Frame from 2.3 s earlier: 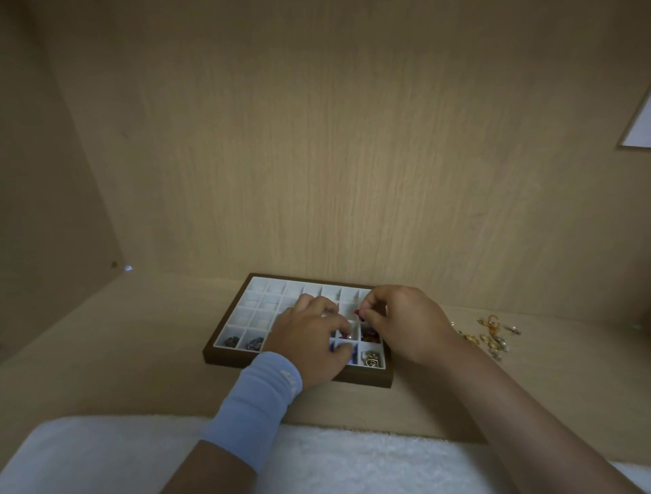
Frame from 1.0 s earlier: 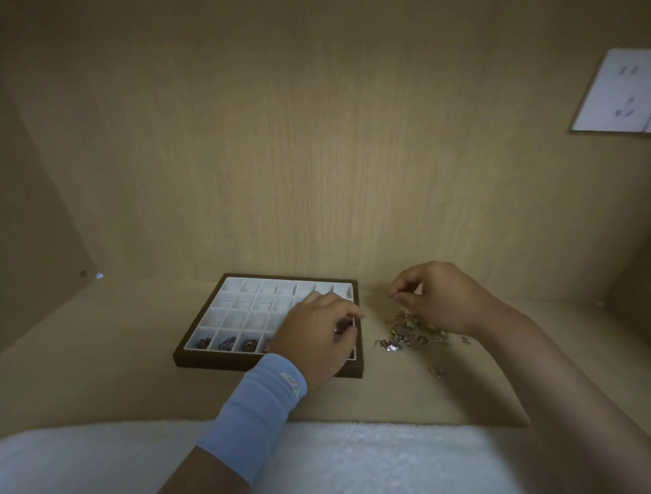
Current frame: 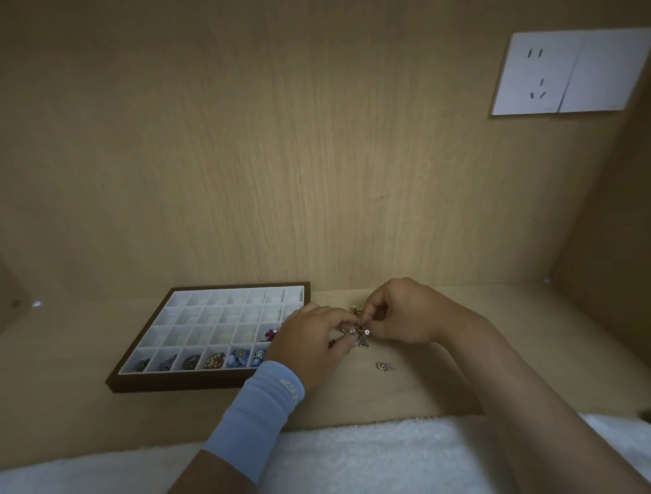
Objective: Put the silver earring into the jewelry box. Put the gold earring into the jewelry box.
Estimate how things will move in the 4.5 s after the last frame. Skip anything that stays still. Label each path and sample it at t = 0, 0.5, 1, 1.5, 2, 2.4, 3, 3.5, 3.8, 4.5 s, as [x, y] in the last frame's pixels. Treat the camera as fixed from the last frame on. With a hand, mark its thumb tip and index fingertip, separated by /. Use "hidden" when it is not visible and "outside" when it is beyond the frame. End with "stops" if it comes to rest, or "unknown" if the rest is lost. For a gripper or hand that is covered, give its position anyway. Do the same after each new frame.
silver hoop earring: [363, 330] [327, 301] [237, 324] [149, 338] [153, 342] [155, 345] [159, 349] stops
gold earring with yellow charm: hidden hidden [391, 322] [391, 322] [391, 322] [391, 322] [391, 322] [391, 322] [391, 320] [365, 297]
left hand: [355, 333]/[360, 317] [331, 308]/[329, 300] [176, 326]/[178, 310] [129, 337]/[152, 327] [125, 341]/[143, 338] [152, 331]/[164, 322] [341, 327]/[350, 322] [370, 311]/[374, 308] [386, 315]/[390, 312] [362, 288]/[366, 283]
right hand: [368, 328]/[363, 327] [333, 297]/[322, 298] [239, 318]/[237, 320] [152, 326]/[157, 335] [157, 332]/[166, 337] [182, 313]/[183, 321] [394, 321]/[386, 327] [404, 310]/[389, 307] [393, 324]/[393, 318] [373, 290]/[370, 286]

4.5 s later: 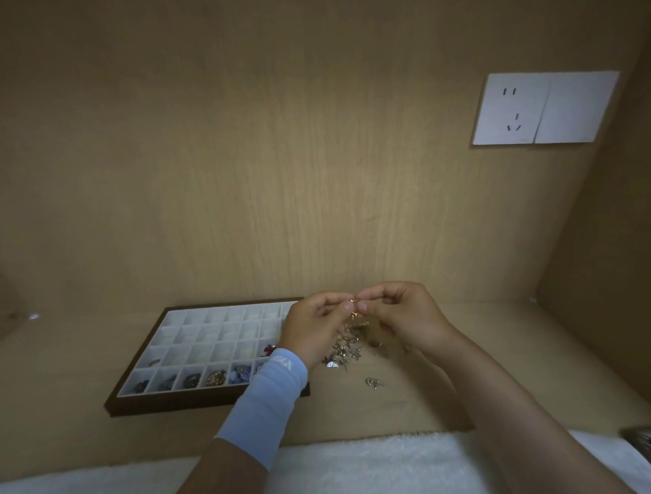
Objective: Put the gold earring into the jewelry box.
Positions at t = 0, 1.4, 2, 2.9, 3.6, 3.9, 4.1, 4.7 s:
gold earring with yellow charm: [354, 313] [161, 339] stops
gold drop earring: [403, 318] [403, 318] [403, 318] [403, 318] [382, 329] [378, 313] [364, 311] [231, 308]
left hand: [351, 304]/[355, 299] [135, 351]/[146, 329] [143, 342]/[153, 321] [381, 314]/[391, 300] [376, 324]/[381, 322] [374, 309]/[374, 309] [357, 307]/[357, 306] [224, 307]/[229, 309]
right hand: [361, 306]/[359, 302] [162, 324]/[162, 332] [179, 312]/[179, 319] [411, 320]/[397, 318] [390, 327]/[379, 328] [379, 310]/[377, 313] [364, 306]/[360, 308] [227, 317]/[230, 288]

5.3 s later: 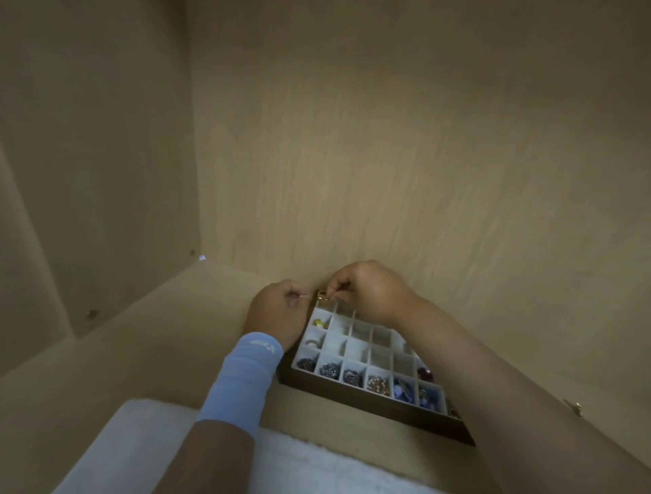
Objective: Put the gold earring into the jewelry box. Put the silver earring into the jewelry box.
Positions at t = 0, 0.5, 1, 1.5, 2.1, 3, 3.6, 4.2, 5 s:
small silver earring: hidden hidden hidden hidden [554, 417] [494, 351] [354, 341] [349, 344] [342, 349]
left hand: [304, 297]/[309, 295] [312, 311]/[324, 297] [318, 308]/[323, 292] [448, 339]/[457, 328] [563, 408]/[564, 406] [495, 348]/[498, 341] [323, 338]/[331, 318] [323, 339]/[338, 317] [563, 414]/[577, 414]
right hand: [333, 295]/[328, 297] [328, 302]/[321, 304] [348, 297]/[328, 294] [503, 349]/[489, 347] [564, 429]/[553, 413] [495, 360]/[493, 347] [359, 335]/[353, 335] [337, 335]/[335, 339] [607, 437]/[614, 440]

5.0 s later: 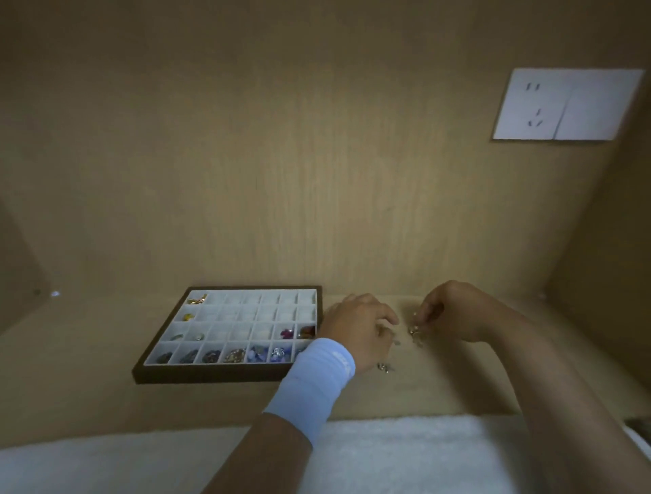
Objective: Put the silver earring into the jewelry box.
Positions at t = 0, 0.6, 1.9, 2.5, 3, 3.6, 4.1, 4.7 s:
small silver earring: [415, 330] [404, 338] [297, 280] [201, 322] [201, 328] [201, 335] stops
left hand: [386, 326]/[400, 322] [399, 331]/[401, 330] [294, 281]/[294, 280] [186, 332]/[202, 325] [174, 335]/[193, 317] [176, 334]/[195, 328] [182, 329]/[196, 328] [189, 330]/[204, 319]
right hand: [427, 332]/[425, 332] [412, 346]/[407, 337] [300, 282]/[296, 286] [203, 312]/[208, 319] [195, 329]/[198, 336] [199, 317]/[198, 326] [201, 324]/[198, 336] [224, 314]/[209, 317]

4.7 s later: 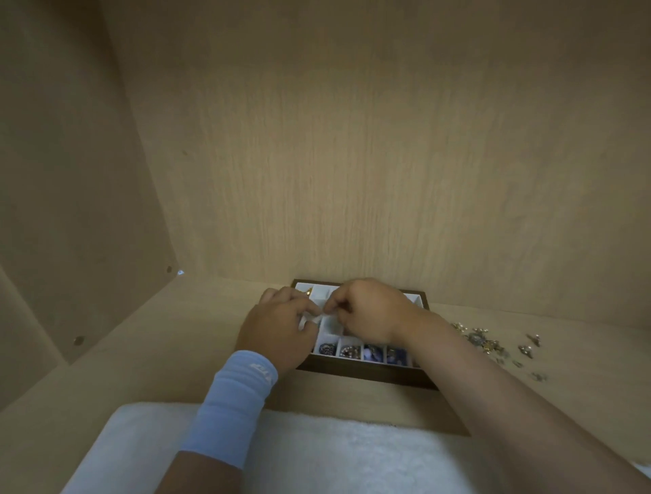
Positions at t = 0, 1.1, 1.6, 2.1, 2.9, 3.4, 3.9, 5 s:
shiny silver earring: [534, 339] [529, 329] [507, 310] [456, 281] [332, 328] hidden hidden [332, 328]
silver drop earring: [526, 350] [526, 350] [526, 350] [526, 350] [526, 350] [526, 350] [526, 350] [514, 330]
left hand: [310, 321]/[320, 312] [489, 324]/[510, 319] [498, 310]/[505, 299] [449, 275]/[455, 275] [304, 307]/[313, 302] [304, 310]/[316, 300] [399, 309]/[410, 304] [517, 333]/[521, 326]
right hand: [340, 309]/[323, 310] [529, 329]/[514, 324] [507, 316]/[502, 307] [458, 285]/[457, 280] [331, 315]/[335, 321] [327, 323]/[331, 316] [475, 317]/[470, 315] [518, 326]/[518, 334]

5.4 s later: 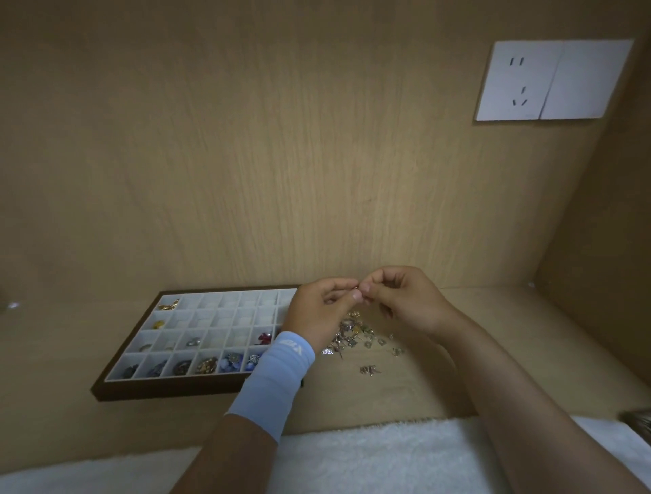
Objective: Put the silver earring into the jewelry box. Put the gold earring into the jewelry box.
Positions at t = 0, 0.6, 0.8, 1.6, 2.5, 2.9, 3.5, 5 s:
silver drop earring: [361, 293] [266, 306] [222, 316] hidden hidden hidden hidden hidden
gold hoop earring with charm: hidden hidden hidden hidden [322, 316] [322, 312] [316, 293] [209, 338]
left hand: [359, 295]/[362, 287] [235, 301]/[247, 296] [168, 326]/[192, 327] [156, 341]/[178, 328] [290, 313]/[303, 300] [309, 309]/[318, 298] [312, 291]/[316, 273] [201, 346]/[207, 318]
right hand: [362, 286]/[361, 294] [266, 295]/[268, 300] [223, 303]/[225, 310] [183, 335]/[190, 340] [332, 306]/[326, 302] [322, 310]/[321, 313] [315, 287]/[311, 290] [206, 332]/[210, 334]

